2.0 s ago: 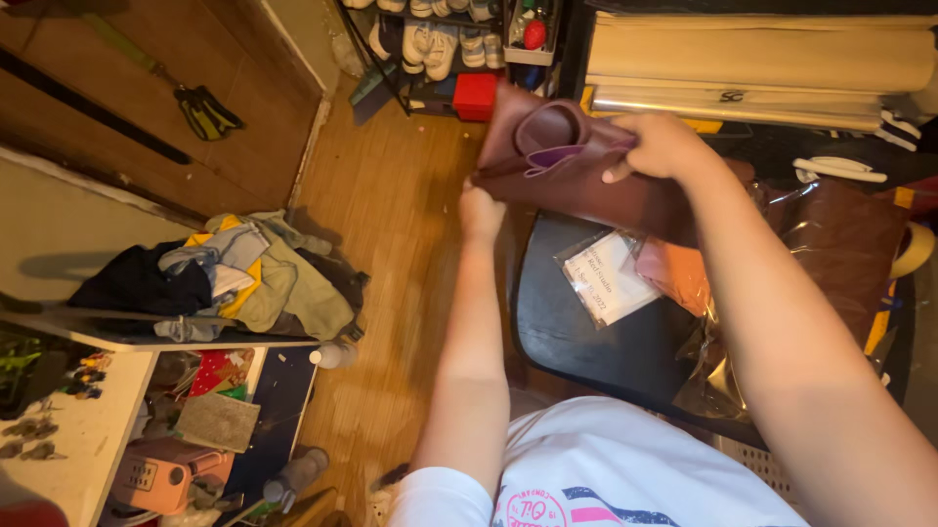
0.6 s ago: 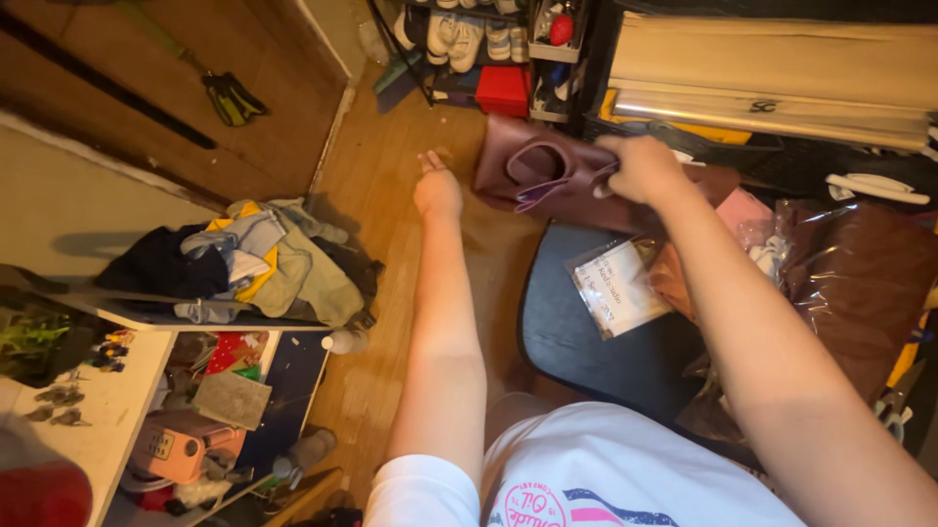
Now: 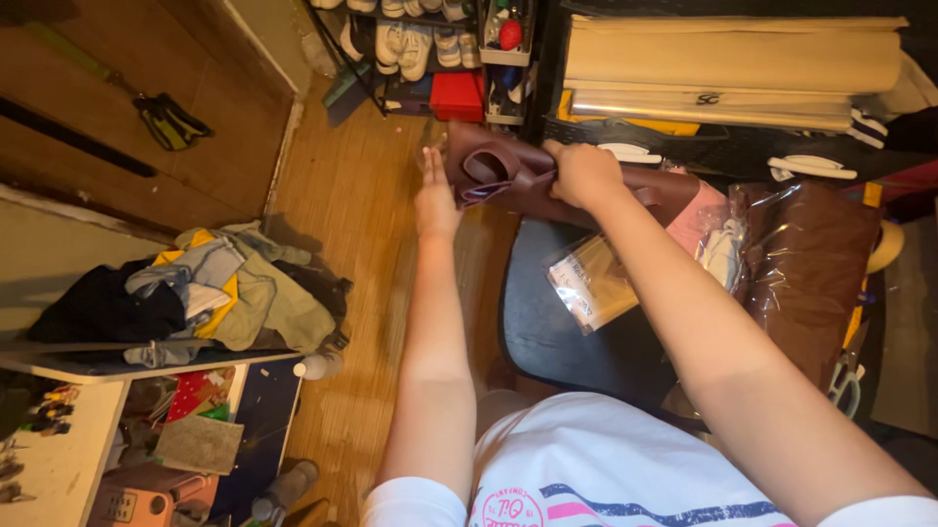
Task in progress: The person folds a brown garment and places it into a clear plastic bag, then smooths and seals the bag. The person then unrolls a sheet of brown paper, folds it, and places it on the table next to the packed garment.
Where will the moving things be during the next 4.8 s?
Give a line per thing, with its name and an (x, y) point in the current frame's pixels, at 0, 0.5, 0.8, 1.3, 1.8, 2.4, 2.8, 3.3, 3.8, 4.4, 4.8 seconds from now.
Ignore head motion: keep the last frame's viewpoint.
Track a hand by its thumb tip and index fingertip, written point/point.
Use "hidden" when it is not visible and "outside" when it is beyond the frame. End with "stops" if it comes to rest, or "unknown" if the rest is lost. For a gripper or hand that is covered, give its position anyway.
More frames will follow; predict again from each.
folded brown leather-like garment: (564, 180) (571, 195) (573, 201) (580, 217) (562, 195) (512, 199) (517, 198) (524, 222) (537, 187) (522, 185) (525, 207)
clear plastic bag: (447, 154) (422, 151) (416, 174) (440, 143) (420, 101) (463, 93) (486, 92) (463, 96) (490, 69) (501, 89) (431, 101)
left hand: (456, 196)/(428, 147) (464, 196)/(452, 142) (471, 194)/(444, 141) (474, 198)/(478, 145) (489, 170)/(502, 119) (441, 140)/(431, 131) (459, 151)/(459, 151) (472, 136)/(470, 122) (496, 150)/(485, 140) (450, 186)/(449, 187) (494, 187)/(464, 174)
right hand: (557, 190)/(548, 150) (561, 187)/(550, 151) (553, 201)/(538, 176) (534, 213)/(530, 191) (519, 183)/(521, 166) (504, 164)/(518, 146) (512, 134)/(524, 137) (494, 175)/(513, 146) (529, 130)/(542, 120) (530, 129)/(533, 129) (505, 181)/(512, 143)

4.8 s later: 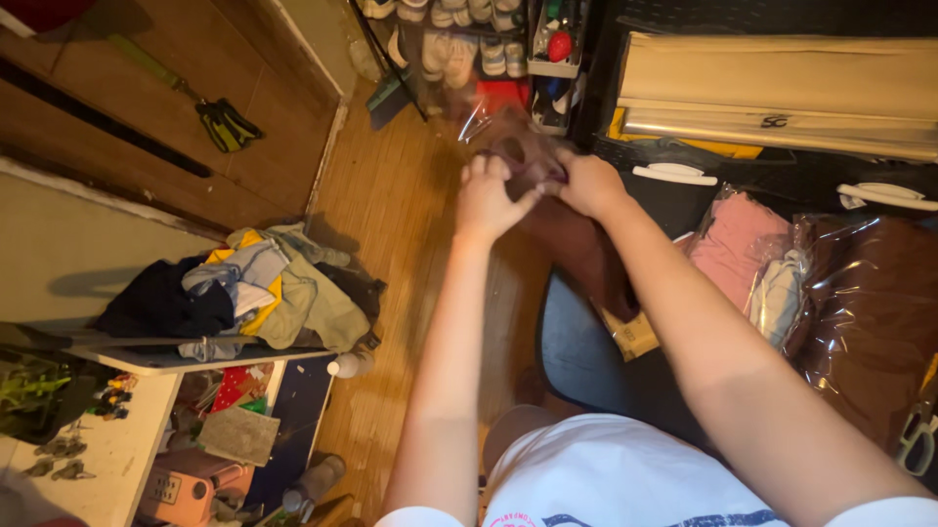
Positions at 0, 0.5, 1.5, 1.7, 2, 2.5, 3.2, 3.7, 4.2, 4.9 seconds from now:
folded brown leather-like garment: (564, 220) (620, 226) (616, 221) (616, 223) (618, 225) (596, 203) (614, 235) (615, 252) (603, 244) (555, 183)
clear plastic bag: (476, 110) (479, 163) (466, 173) (463, 166) (473, 182) (456, 228) (476, 240) (494, 255) (478, 240) (456, 121)
left hand: (534, 199)/(504, 184) (565, 228)/(543, 199) (567, 182)/(562, 183) (572, 190)/(570, 185) (562, 170)/(547, 162) (529, 214)/(520, 206) (597, 214)/(543, 183) (585, 233)/(563, 225) (572, 203)/(573, 178) (524, 167)/(526, 165)
right hand: (545, 192)/(555, 154) (578, 225)/(569, 176) (552, 197)/(565, 183) (555, 201)/(564, 198) (549, 203)/(558, 186) (567, 234)/(552, 210) (599, 238)/(599, 206) (597, 242)/(612, 216) (588, 235)/(597, 210) (563, 167)/(581, 138)

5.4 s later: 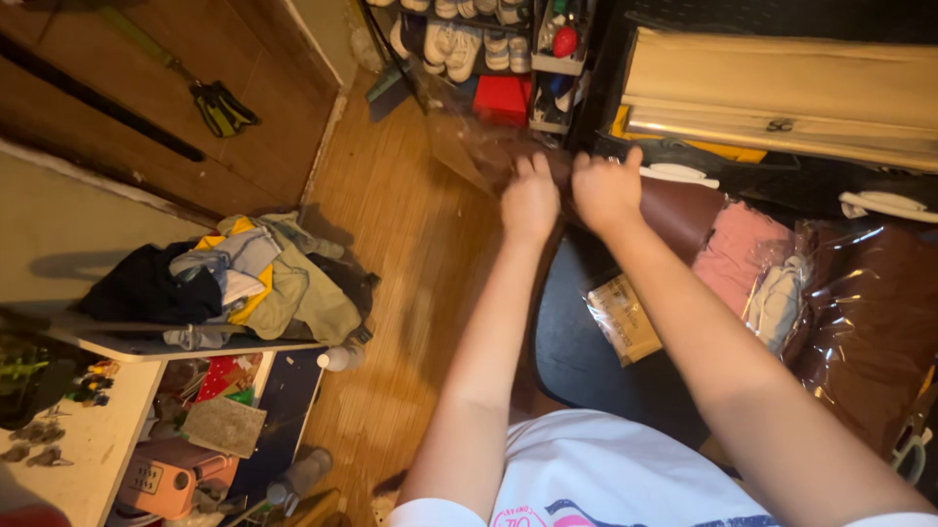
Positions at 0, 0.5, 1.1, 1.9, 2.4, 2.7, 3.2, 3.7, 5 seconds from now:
folded brown leather-like garment: (594, 190) (602, 206) (595, 201) (568, 171) (567, 143) (561, 143) (561, 143) (557, 141) (478, 129)
clear plastic bag: (476, 139) (494, 143) (498, 140) (531, 90) (548, 82) (540, 82) (539, 77) (531, 98) (479, 219)
left hand: (547, 177)/(536, 157) (584, 190)/(561, 182) (574, 166)/(573, 163) (557, 172)/(554, 169) (495, 172)/(490, 173) (500, 173)/(494, 181) (478, 151)/(473, 140) (499, 171)/(512, 159) (388, 147)/(396, 154)
right hand: (587, 180)/(588, 171) (604, 234)/(614, 210) (597, 209)/(608, 185) (585, 179)/(633, 133) (596, 148)/(609, 116) (593, 143)/(601, 121) (596, 143)/(586, 133) (598, 126)/(596, 109) (548, 137)/(538, 148)

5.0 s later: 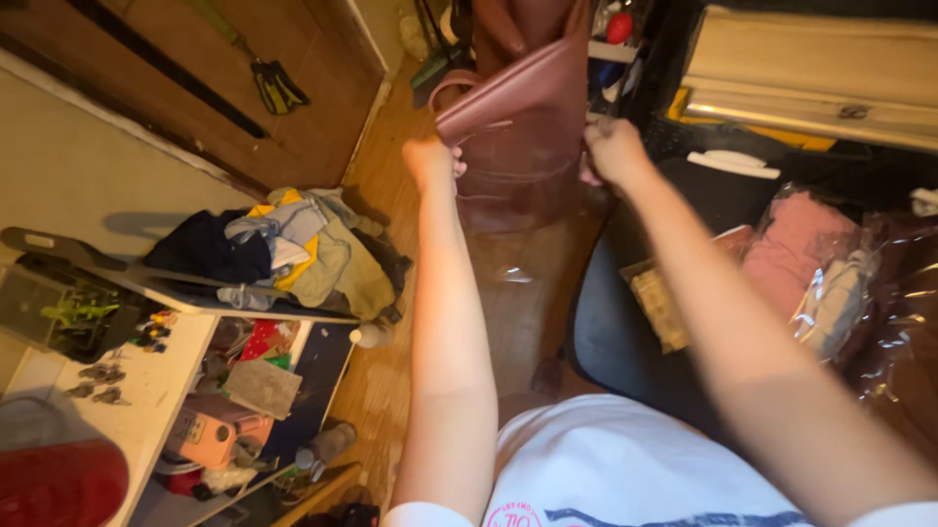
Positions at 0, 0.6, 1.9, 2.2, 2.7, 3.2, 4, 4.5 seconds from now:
folded brown leather-like garment: (525, 114) (538, 125) (554, 132) (630, 156) (676, 225) (673, 225) (673, 217) (649, 216)
clear plastic bag: (519, 205) (527, 203) (542, 196) (549, 179) (601, 202) (615, 208) (634, 204) (603, 194)
left hand: (434, 130)/(441, 138) (442, 137)/(451, 149) (470, 124)/(463, 131) (586, 89)/(580, 101) (744, 173)/(737, 177) (730, 171)/(714, 171) (695, 202)/(671, 167) (684, 156)/(672, 138)
right hand: (595, 124)/(584, 135) (595, 148)/(602, 151) (613, 140)/(615, 140) (679, 190)/(668, 187) (761, 260)/(815, 246) (748, 212)/(804, 213) (742, 215)/(769, 190) (709, 211)/(720, 176)

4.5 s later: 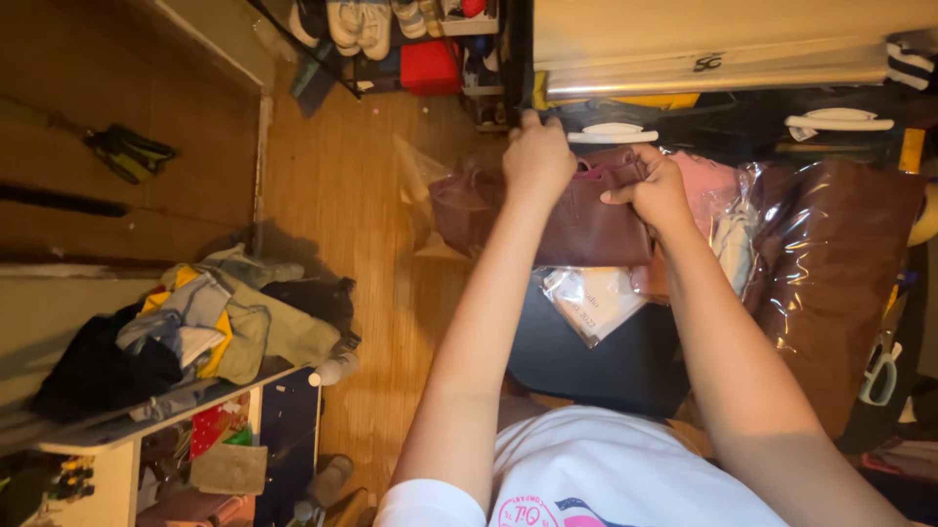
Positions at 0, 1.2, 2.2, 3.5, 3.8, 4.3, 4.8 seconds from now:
folded brown leather-like garment: (550, 217) (551, 200) (450, 117) (425, 114) (427, 115) (522, 171) (555, 198)
clear plastic bag: (498, 205) (514, 186) (429, 116) (408, 111) (413, 112) (503, 169) (530, 193)
left hand: (566, 149)/(551, 130) (587, 171)/(569, 176) (433, 187)/(433, 204) (454, 112)/(440, 121) (450, 136)/(440, 143) (560, 169)/(550, 173) (513, 176)/(459, 144)
right hand: (607, 199)/(609, 159) (610, 203)/(614, 171) (509, 124)/(529, 90) (458, 108)/(472, 64) (469, 101)/(491, 57) (579, 156)/(601, 134) (610, 195)/(622, 183)

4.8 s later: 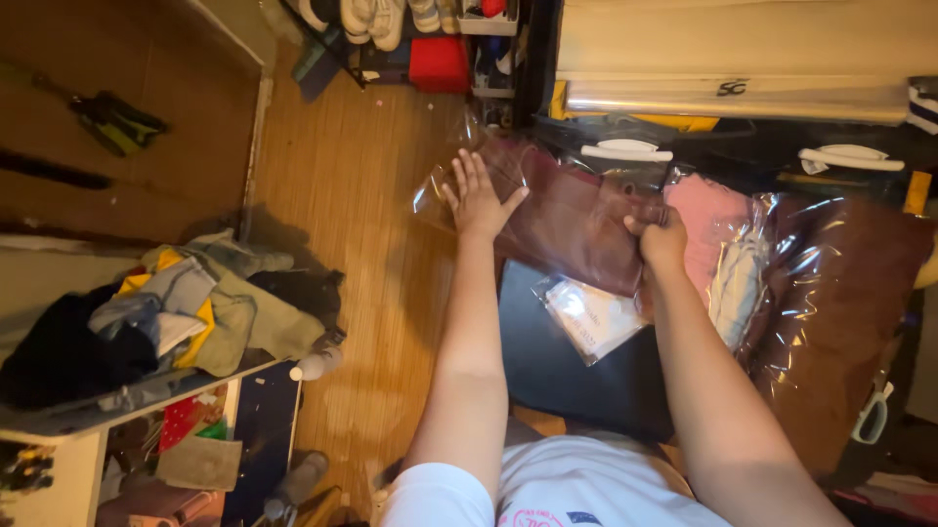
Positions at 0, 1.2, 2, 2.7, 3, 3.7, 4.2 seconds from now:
folded brown leather-like garment: (569, 215) (574, 217) (557, 220) (542, 216) (525, 215) (488, 148) (474, 140)
clear plastic bag: (542, 208) (554, 212) (539, 220) (525, 216) (512, 215) (481, 148) (464, 144)
left hand: (527, 190)/(471, 152) (480, 183)/(463, 183) (535, 171)/(504, 174) (582, 171)/(570, 167) (576, 161)/(572, 158) (536, 149)/(517, 140) (494, 205)/(490, 211)
right hand: (625, 217)/(638, 205) (642, 199)/(677, 190) (574, 246)/(577, 198) (616, 207)/(622, 204) (578, 199)/(597, 170) (544, 141)/(566, 124) (508, 100)/(554, 89)

